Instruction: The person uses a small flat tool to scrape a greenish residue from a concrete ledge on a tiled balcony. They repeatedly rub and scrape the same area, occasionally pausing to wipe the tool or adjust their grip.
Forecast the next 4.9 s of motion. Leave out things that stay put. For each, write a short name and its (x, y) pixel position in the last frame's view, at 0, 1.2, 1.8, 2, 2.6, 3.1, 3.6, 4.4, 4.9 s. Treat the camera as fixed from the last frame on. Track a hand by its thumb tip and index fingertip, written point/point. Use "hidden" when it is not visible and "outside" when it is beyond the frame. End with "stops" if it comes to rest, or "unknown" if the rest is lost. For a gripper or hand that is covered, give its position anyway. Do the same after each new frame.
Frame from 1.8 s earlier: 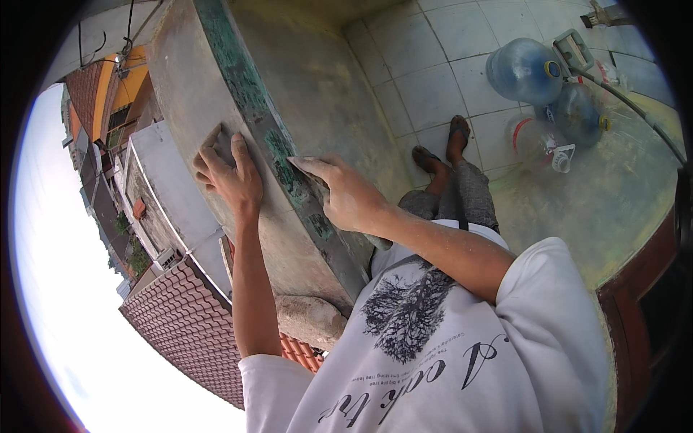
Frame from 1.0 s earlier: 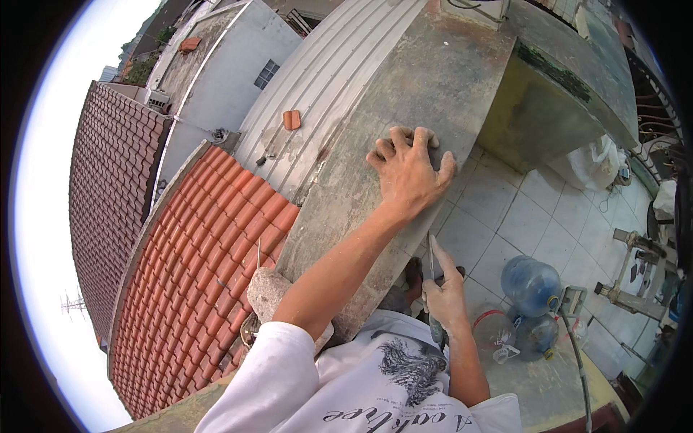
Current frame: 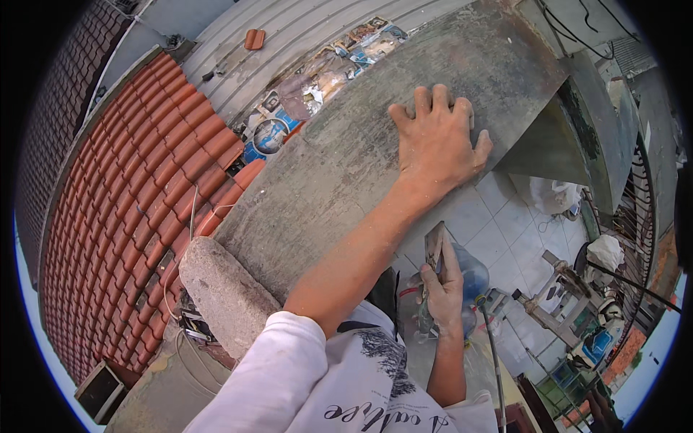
metal putty scraper with grey-green handle: (436, 260) (386, 229) (401, 221) (404, 220) (395, 218) (417, 203) (410, 203) (396, 205) (399, 211)
left hand: (479, 140)/(457, 119) (464, 131)/(454, 95) (460, 125)/(453, 89) (466, 130)/(458, 93) (461, 120)/(452, 88) (460, 117)/(449, 83) (461, 119)/(450, 84) (462, 114)/(450, 82) (464, 117)/(456, 89)
right hand: (422, 267)/(440, 230) (374, 250)/(391, 206) (385, 240)/(411, 199) (386, 240)/(416, 202) (382, 238)/(407, 197) (390, 232)/(426, 189) (396, 224)/(417, 184) (384, 230)/(397, 187) (399, 221)/(418, 180)

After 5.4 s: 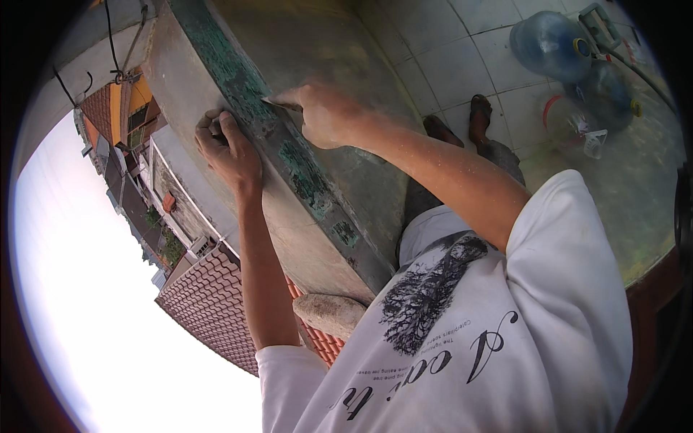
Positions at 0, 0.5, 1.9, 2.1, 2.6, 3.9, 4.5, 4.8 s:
metal putty scraper with grey-green handle: (292, 108) (324, 164) (340, 171) (353, 190) (349, 182) (352, 193) (345, 176) (348, 194)
right hand: (316, 130)/(277, 112) (327, 158)/(289, 137) (360, 199)/(318, 176) (364, 204)/(324, 185) (367, 204)/(320, 183) (364, 207)/(326, 182) (362, 202)/(322, 179) (360, 208)/(323, 185)

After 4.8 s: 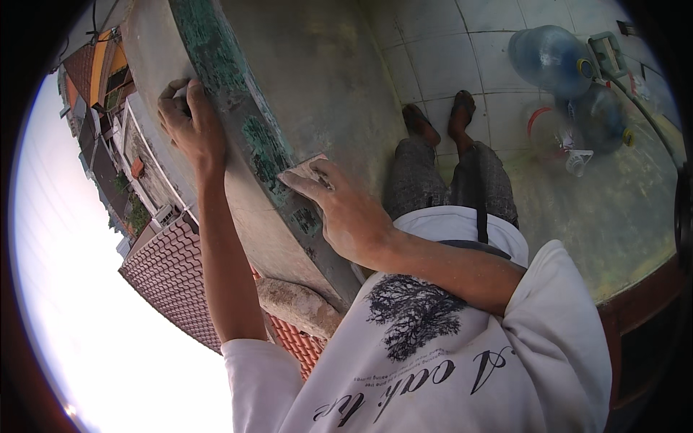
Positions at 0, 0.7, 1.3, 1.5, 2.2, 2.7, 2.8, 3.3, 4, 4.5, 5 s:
metal putty scraper with grey-green handle: (314, 179) (312, 171) (310, 165) (304, 148) (309, 170) (311, 173) (308, 168) (310, 172) (311, 169) (302, 149) (302, 150)
right hand: (325, 194)/(287, 166) (321, 187)/(288, 160) (325, 185)/(284, 156) (323, 183)/(281, 153) (327, 189)/(288, 163) (329, 190)/(284, 170) (328, 190)/(282, 170) (329, 193)/(283, 165) (294, 185)/(284, 166) (292, 178)/(285, 162) (291, 187)/(282, 169)

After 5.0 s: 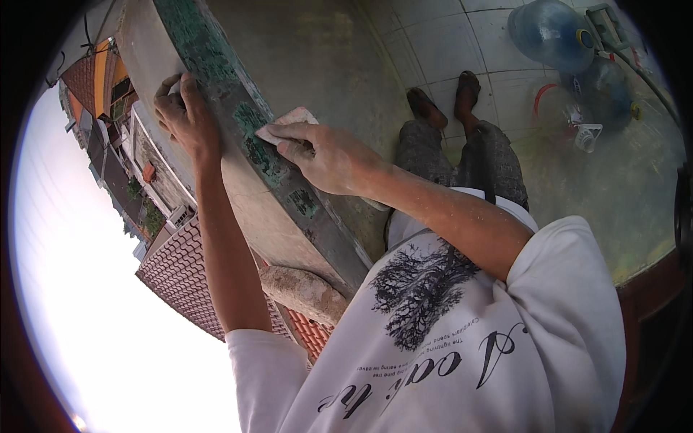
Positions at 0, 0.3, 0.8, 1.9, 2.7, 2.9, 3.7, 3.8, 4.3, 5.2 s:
metal putty scraper with grey-green handle: (297, 133) (306, 146) (308, 154) (316, 131) (298, 197) (298, 199) (299, 188) (300, 195) (303, 166) (320, 175)
left hand: (188, 79)/(177, 80) (189, 77)/(178, 78) (188, 80)/(177, 81) (192, 78)/(183, 82) (186, 75)/(178, 78) (186, 76)/(177, 79) (190, 74)/(175, 78) (189, 75)/(175, 79) (191, 78)/(182, 81) (336, 201)/(315, 182)
right hand: (288, 170)/(279, 154) (286, 158)/(276, 142) (286, 162)/(279, 144) (304, 147)/(299, 131) (314, 213)/(291, 163) (313, 205)/(280, 153) (325, 206)/(289, 161) (323, 204)/(285, 159) (316, 181)/(298, 138) (307, 190)/(297, 162)

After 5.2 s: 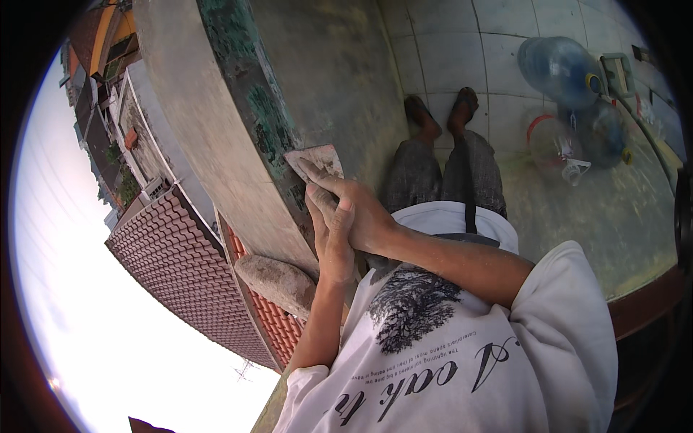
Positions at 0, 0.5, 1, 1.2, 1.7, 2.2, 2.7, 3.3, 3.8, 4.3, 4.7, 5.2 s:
metal putty scraper with grey-green handle: (321, 171) (323, 160) (321, 147) (322, 152) (317, 143) (321, 153) (319, 165) (315, 142) (315, 129) (314, 144) (316, 155) (313, 138)
left hand: (337, 200)/(312, 176) (338, 193)/(325, 164) (334, 191)/(315, 165) (329, 181)/(317, 156) (322, 169)/(316, 145) (330, 175)/(325, 155) (324, 182)/(322, 158) (323, 166)/(330, 143) (325, 153)/(316, 133) (326, 170)/(324, 143) (324, 169)/(331, 142) (332, 162)/(323, 138)
right hand: (307, 184)/(299, 153) (312, 174)/(306, 148) (313, 191)/(305, 165) (311, 178)/(304, 157) (306, 169)/(295, 146) (306, 183)/(296, 154) (309, 172)/(296, 144) (302, 162)/(291, 139) (301, 166)/(289, 138) (305, 170)/(293, 146) (310, 179)/(295, 155) (307, 169)/(292, 142)

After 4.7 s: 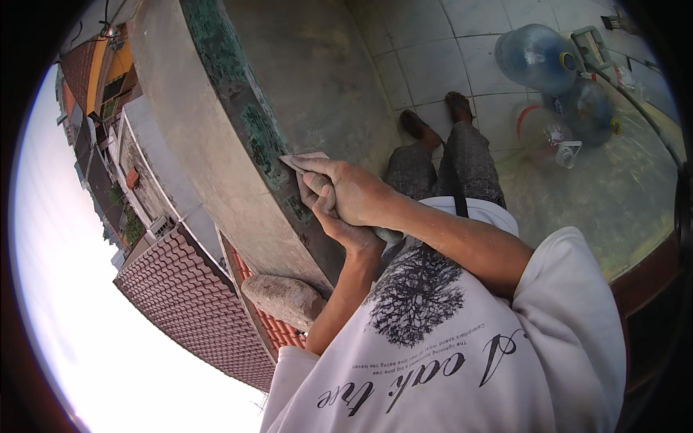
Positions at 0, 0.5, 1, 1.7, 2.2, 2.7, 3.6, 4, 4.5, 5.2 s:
metal putty scraper with grey-green handle: (311, 169) (306, 153) (307, 155) (304, 146) (305, 147) (306, 149) (310, 166) (314, 163) (314, 162) (304, 149)
left hand: (319, 181)/(324, 156) (326, 173)/(316, 153) (318, 181)/(313, 159) (321, 172)/(318, 151) (316, 156)/(310, 136) (312, 171)/(321, 148) (322, 176)/(311, 159) (315, 184)/(319, 161) (312, 180)/(321, 158) (303, 170)/(304, 144)
right hand: (307, 192)/(291, 171) (303, 182)/(287, 158) (301, 180)/(283, 161) (306, 197)/(287, 172) (332, 142)/(304, 125) (299, 183)/(285, 167) (303, 176)/(285, 163) (311, 192)/(294, 170) (301, 184)/(285, 166) (317, 136)/(295, 125)

